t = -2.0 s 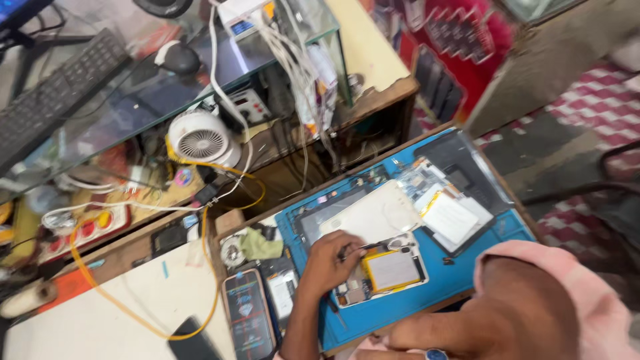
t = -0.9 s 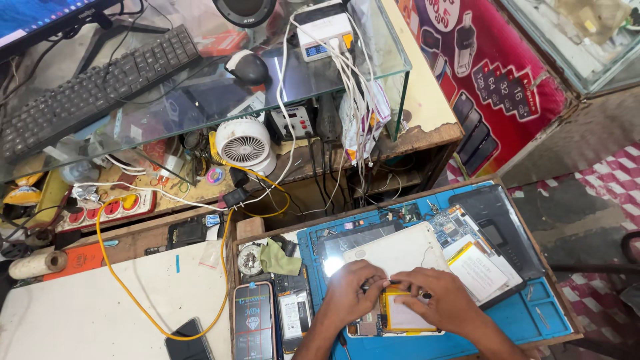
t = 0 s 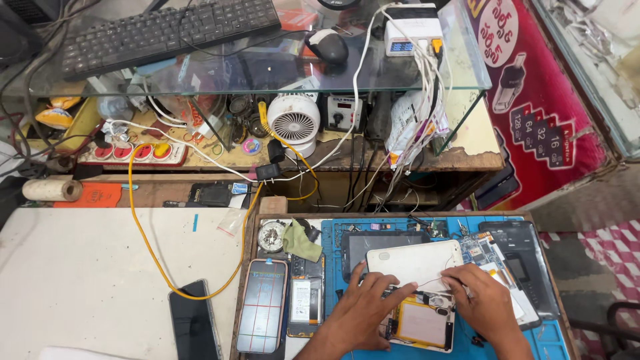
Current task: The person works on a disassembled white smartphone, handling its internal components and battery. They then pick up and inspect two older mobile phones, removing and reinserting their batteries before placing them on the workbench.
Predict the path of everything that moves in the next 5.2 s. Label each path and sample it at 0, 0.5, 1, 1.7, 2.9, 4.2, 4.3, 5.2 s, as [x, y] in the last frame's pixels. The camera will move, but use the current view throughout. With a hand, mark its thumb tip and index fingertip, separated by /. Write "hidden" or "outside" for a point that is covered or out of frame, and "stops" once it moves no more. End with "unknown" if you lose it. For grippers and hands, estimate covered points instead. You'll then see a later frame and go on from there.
opened white smartphone with yellow-edged battery: [412, 320] [413, 310] [402, 297] [405, 297] [403, 298] [400, 298] stops
left hand: [387, 349]/[413, 286] [384, 340]/[394, 283] [376, 329]/[384, 269] [382, 331]/[379, 262] [381, 331]/[378, 262] [380, 333]/[382, 268] [380, 333]/[381, 265] [381, 331]/[379, 259]
right hand: [446, 281]/[446, 273] [450, 284]/[451, 278] [441, 283]/[442, 277] [453, 283]/[459, 278] [436, 302]/[439, 287] [426, 325]/[419, 312] [434, 319]/[427, 305] [412, 283]/[417, 272]

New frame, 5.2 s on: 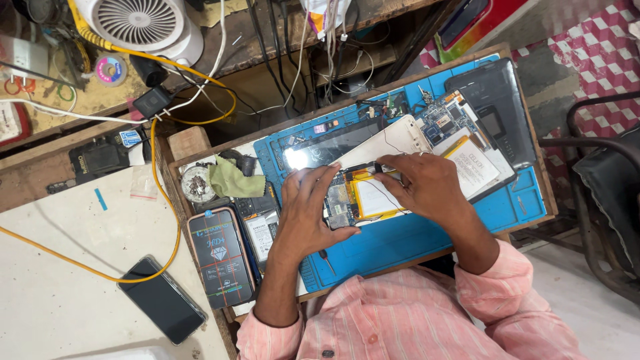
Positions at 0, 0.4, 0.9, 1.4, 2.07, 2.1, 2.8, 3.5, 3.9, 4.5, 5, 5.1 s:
right hand: [378, 177]/[381, 162] [376, 176]/[380, 164] [383, 183]/[383, 177] [388, 190]/[391, 179] [401, 196]/[400, 188] [401, 193]/[400, 185] [398, 171]/[396, 162] [392, 166]/[393, 159] [405, 163]/[401, 154] [400, 162]/[397, 155] [419, 151]/[422, 145] [418, 153]/[420, 146]

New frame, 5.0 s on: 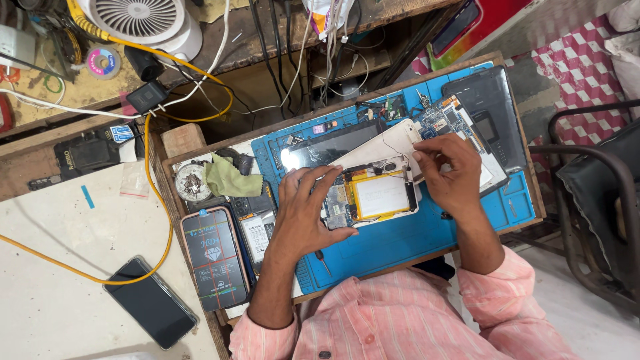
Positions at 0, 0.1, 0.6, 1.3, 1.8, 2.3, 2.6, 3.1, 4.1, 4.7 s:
opened white smartphone with yellow-edged battery: [369, 193] [369, 194] [368, 195] [368, 196] [370, 195] [368, 195] [367, 192] [363, 193] [349, 181] [361, 164]
white back cover: [382, 147] [382, 147] [382, 147] [382, 147] [382, 147] [382, 147] [382, 147] [387, 150] [409, 159] [443, 121]
left hand: [354, 236]/[338, 169] [355, 236]/[337, 167] [355, 237]/[337, 166] [355, 237]/[346, 173] [355, 238]/[338, 164] [354, 238]/[331, 162] [352, 232]/[331, 162] [342, 230]/[329, 173] [332, 218]/[306, 168] [342, 201]/[329, 135]
right hand: [414, 153]/[417, 147] [413, 155]/[415, 148] [381, 177]/[383, 167] [388, 177]/[383, 176] [387, 175]/[388, 168] [388, 175]/[390, 167] [417, 169]/[422, 158] [423, 163]/[429, 142] [424, 187]/[418, 122] [446, 159]/[477, 107]

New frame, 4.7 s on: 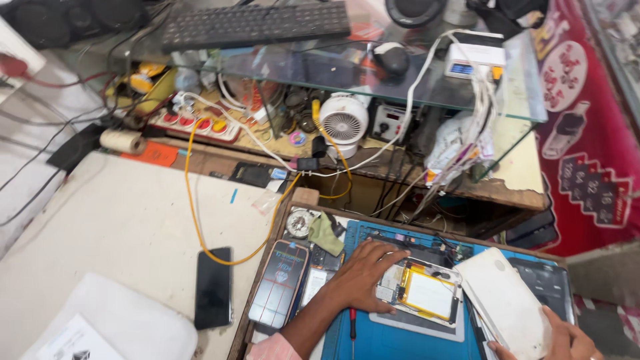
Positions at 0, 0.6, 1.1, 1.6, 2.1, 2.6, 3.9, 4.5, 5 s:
opened white smartphone with yellow-edged battery: [420, 290] [416, 290] [410, 286] [411, 285] [411, 283] [411, 283] [406, 283] [406, 279] [445, 284]
black plastic clamp holder: [310, 161] [310, 161] [310, 161] [317, 155] [319, 154] [306, 155] [252, 168] [245, 170] [239, 173]
left hand: [389, 314]/[405, 253] [397, 319]/[406, 277] [353, 246]/[345, 212] [320, 176]/[320, 135] [319, 172]/[323, 136] [309, 162]/[312, 144] [260, 179]/[250, 158] outside [441, 297]/[452, 284]
right hand: [499, 344]/[542, 310] [510, 327]/[534, 307] [442, 317]/[456, 300] [429, 321]/[438, 305] [427, 321]/[436, 308] [425, 321]/[435, 308] [419, 316]/[428, 302] [410, 306]/[420, 292] [421, 318]/[431, 302]

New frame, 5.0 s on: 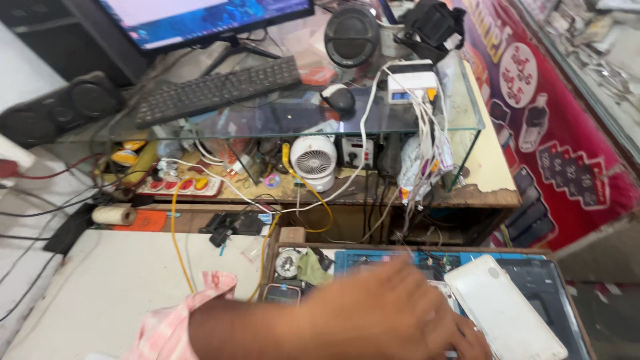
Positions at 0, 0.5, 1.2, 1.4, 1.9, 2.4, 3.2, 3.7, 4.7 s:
opened white smartphone with yellow-edged battery: [445, 298] [407, 307] [406, 304] [406, 305] [405, 306] stops
black and white computer mouse: [338, 99] [338, 99] [338, 99] [340, 97] [346, 95] [344, 93] [345, 95] [351, 96] [350, 97]
left hand: [408, 316]/[415, 302] outside/[514, 308] [360, 91]/[316, 67] [359, 100]/[327, 76] [358, 106]/[343, 72] [358, 101]/[340, 73] [358, 101]/[344, 82] [361, 105]/[354, 81] [361, 105]/[352, 83]
right hand: [429, 338]/[435, 320] [443, 350]/[449, 332] [424, 330]/[427, 316] [423, 330]/[426, 317] [422, 335]/[425, 318] [423, 337]/[426, 320] [426, 341]/[428, 325] [427, 344]/[430, 329] [427, 345]/[430, 330]

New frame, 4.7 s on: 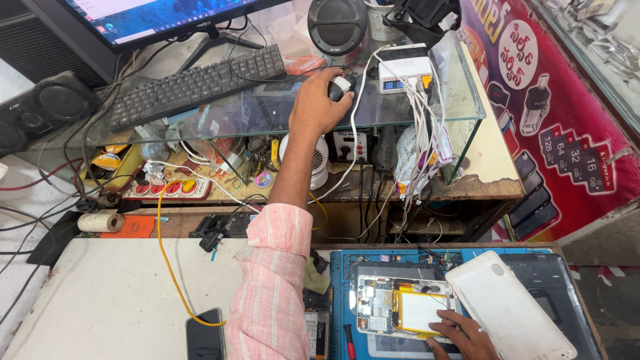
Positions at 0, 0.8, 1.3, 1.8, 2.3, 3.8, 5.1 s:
left hand: [350, 95]/[340, 71] [347, 91]/[329, 67] [347, 94]/[332, 64] [344, 92]/[324, 58] [345, 91]/[322, 58] [347, 92]/[324, 69] [349, 93]/[330, 65]

